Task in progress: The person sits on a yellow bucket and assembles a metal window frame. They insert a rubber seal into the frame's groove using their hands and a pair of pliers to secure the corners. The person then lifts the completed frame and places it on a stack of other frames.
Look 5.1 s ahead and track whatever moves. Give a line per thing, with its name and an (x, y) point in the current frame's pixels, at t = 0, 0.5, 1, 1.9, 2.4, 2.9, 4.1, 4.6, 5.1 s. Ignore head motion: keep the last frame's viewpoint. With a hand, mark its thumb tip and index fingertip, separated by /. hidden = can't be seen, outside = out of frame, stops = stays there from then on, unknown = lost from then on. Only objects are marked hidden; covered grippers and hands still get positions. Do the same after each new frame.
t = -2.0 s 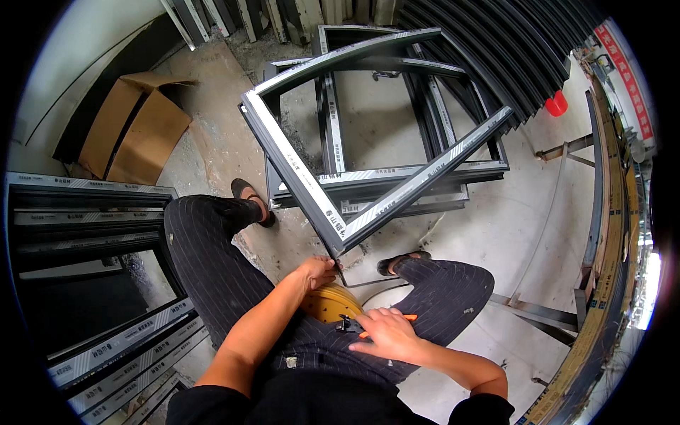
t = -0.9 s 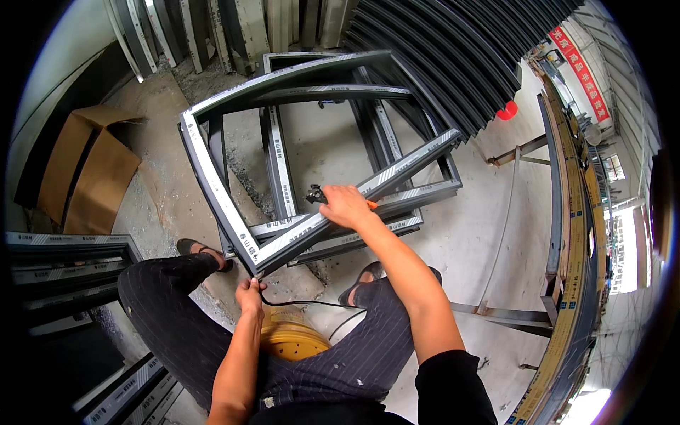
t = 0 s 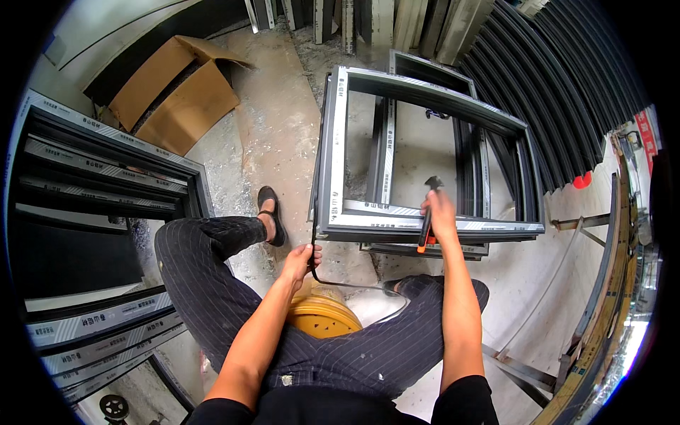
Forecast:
orange-handled pliers: (429, 212) (356, 269) (347, 258) (345, 256) (349, 260) (378, 374) stops
black rubber seal strip: (318, 279) (316, 276) (323, 272) (326, 271) (319, 275) (315, 278) (309, 257) (312, 257) (315, 258)
left hand: (309, 244)/(318, 249) (315, 244)/(320, 249) (315, 247)/(318, 250) (314, 245)/(313, 245) (311, 244)/(312, 247) (314, 243)/(317, 246) (313, 203)/(307, 211) (314, 221)/(315, 228) (313, 231)/(314, 236)
right hand: (433, 192)/(429, 198) (345, 279)/(345, 261) (342, 265)/(338, 249) (340, 261)/(336, 247) (353, 266)/(353, 259) (377, 384)/(381, 366) (312, 276)/(310, 283) (316, 275)/(313, 281) (319, 273)/(316, 279)

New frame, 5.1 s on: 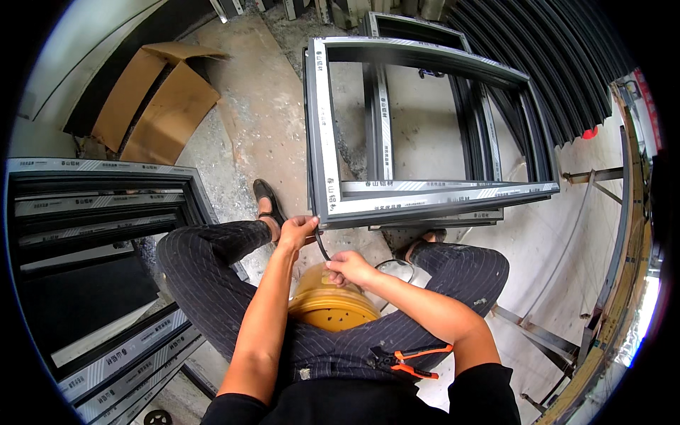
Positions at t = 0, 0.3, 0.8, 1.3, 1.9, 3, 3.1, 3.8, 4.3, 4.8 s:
dark metal window frame with white tape: (427, 132) (427, 132) (427, 132) (427, 132) (427, 132) (427, 132) (427, 132) (401, 121) (382, 136) (385, 135)
black rubber seal strip: (322, 248) (329, 243) (334, 228) (330, 228) (334, 228) (363, 229) (368, 228) (362, 200) (355, 224) (396, 221)
left hand: (316, 219)/(317, 224) (310, 224)/(314, 227) (318, 228)/(319, 233) (318, 233)/(319, 232) (318, 229)/(319, 233) (328, 227)/(328, 230) (328, 227)/(328, 230) (259, 195)/(263, 202) (233, 167)/(239, 169) (241, 169)/(248, 171)
right hand: (327, 263)/(326, 270) (337, 252)/(338, 250) (351, 234)/(354, 231) (345, 235)/(344, 227) (350, 234)/(352, 230) (406, 238)/(406, 234) (419, 236)/(421, 231) (403, 193)/(411, 191) (411, 255)/(411, 246) (518, 259)/(521, 257)

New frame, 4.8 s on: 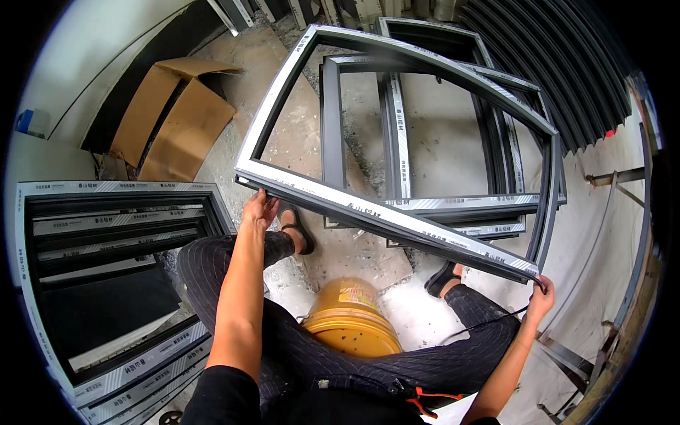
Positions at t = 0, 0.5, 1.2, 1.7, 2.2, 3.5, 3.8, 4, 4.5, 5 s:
dark metal window frame with white tape: (404, 151) (423, 153) (440, 158) (451, 162) (457, 166) (412, 143) (427, 140) (430, 145) (448, 152) (466, 156)
black rubber seal strip: (414, 241) (439, 249) (453, 254) (461, 256) (462, 260) (418, 232) (427, 229) (442, 241) (468, 259) (471, 260)
left hand: (260, 187)/(267, 188) (286, 199)/(289, 200) (330, 213)/(326, 223) (348, 218)/(351, 224) (375, 228)/(375, 233) (247, 160)/(252, 164) (276, 149)/(285, 157) (372, 208)/(380, 221) (382, 206)/(385, 215) (386, 208)/(393, 214)
right hand: (539, 277)/(542, 275) (531, 274)/(534, 270) (522, 278)/(526, 273) (514, 288)/(514, 288) (515, 284)/(513, 288) (498, 274)/(506, 247) (494, 270)/(499, 245) (505, 282)/(510, 264) (514, 296)/(520, 292) (514, 297)/(515, 296)

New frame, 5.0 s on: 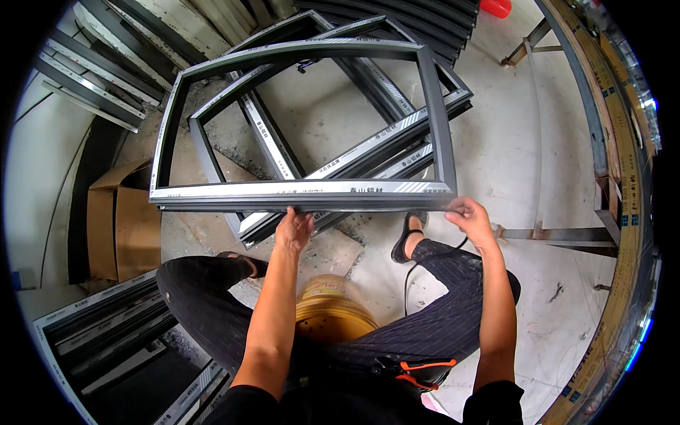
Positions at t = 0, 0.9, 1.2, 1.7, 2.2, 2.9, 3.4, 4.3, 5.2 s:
dark metal window frame with white tape: (306, 125) (309, 126) (311, 125) (314, 123) (312, 123) (316, 121) (328, 128) (317, 120) (283, 130)
black rubber seal strip: (382, 208) (372, 236) (374, 213) (386, 210) (384, 211) (385, 209) (407, 209) (380, 209) (314, 246)
left hand: (288, 207)/(299, 209) (281, 209)/(291, 212) (289, 210)/(296, 214) (324, 209)/(326, 215) (322, 210)/(326, 217) (315, 212)/(324, 222) (367, 209)/(368, 218) (240, 208)/(249, 214) (243, 199)/(248, 199)
right hand: (448, 217)/(451, 215) (455, 243)/(453, 251) (452, 214)/(458, 218) (445, 213)/(453, 214) (443, 211)/(451, 212) (444, 215)/(450, 212) (444, 220)/(447, 219) (431, 196)/(430, 186) (344, 276)/(337, 261)

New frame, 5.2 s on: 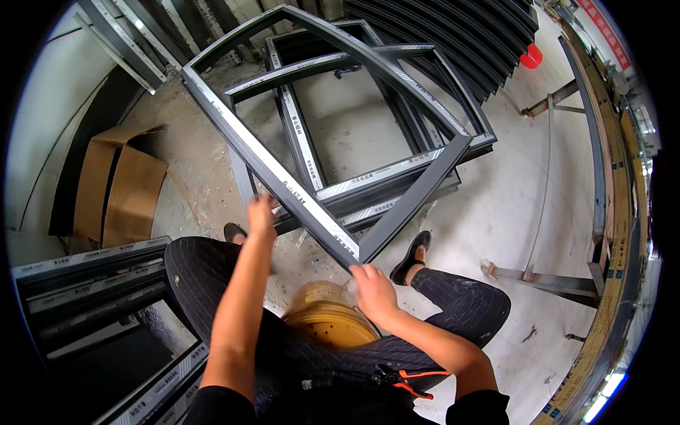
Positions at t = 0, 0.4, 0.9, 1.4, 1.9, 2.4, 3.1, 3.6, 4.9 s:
dark metal window frame with white tape: (327, 133) (324, 137) (325, 138) (326, 139) (329, 140) (329, 140) (331, 132) (349, 146) (370, 136)
orange-handled pliers: (405, 379) (405, 379) (405, 379) (405, 379) (405, 379) (405, 379) (405, 379) (405, 379) (389, 370)
black rubber seal strip: (335, 253) (354, 284) (353, 283) (356, 281) (359, 283) (361, 286) (353, 286) (338, 295) (310, 297)
left hand: (264, 192)/(268, 192) (301, 224)/(307, 227) (305, 226)/(310, 233) (322, 242)/(322, 248) (336, 258)/(333, 262) (347, 268)/(346, 272) (312, 240)/(322, 243) (289, 247)/(297, 251) (296, 271)/(302, 274)
right hand: (359, 286)/(355, 270) (381, 304)/(381, 299) (378, 304)/(378, 304) (380, 300)/(381, 296) (379, 298)/(380, 296) (379, 299)/(380, 296) (378, 205)/(391, 207) (365, 242)/(376, 247) (380, 376)/(380, 358)

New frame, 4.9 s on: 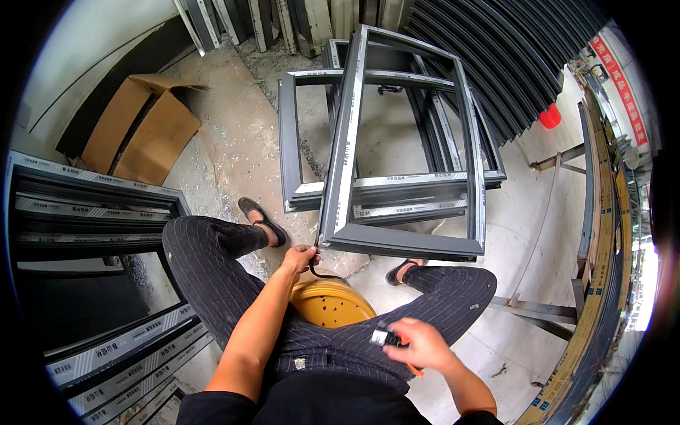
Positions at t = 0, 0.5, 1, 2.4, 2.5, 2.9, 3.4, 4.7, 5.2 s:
orange-handled pliers: (397, 345) (367, 275) (347, 261) (341, 259) (349, 260) (393, 365) (389, 372) stops
black rubber seal strip: (321, 275) (321, 275) (320, 274) (323, 270) (327, 272) (318, 272) (319, 272) (327, 251) (327, 250)
right hand: (390, 348)/(392, 332) (355, 281)/(349, 269) (338, 269)/(342, 265) (333, 264)/(341, 262) (342, 268)/(351, 263) (384, 376)/(393, 360) (385, 371)/(391, 358) (336, 255)/(340, 255) (334, 254)/(339, 255)

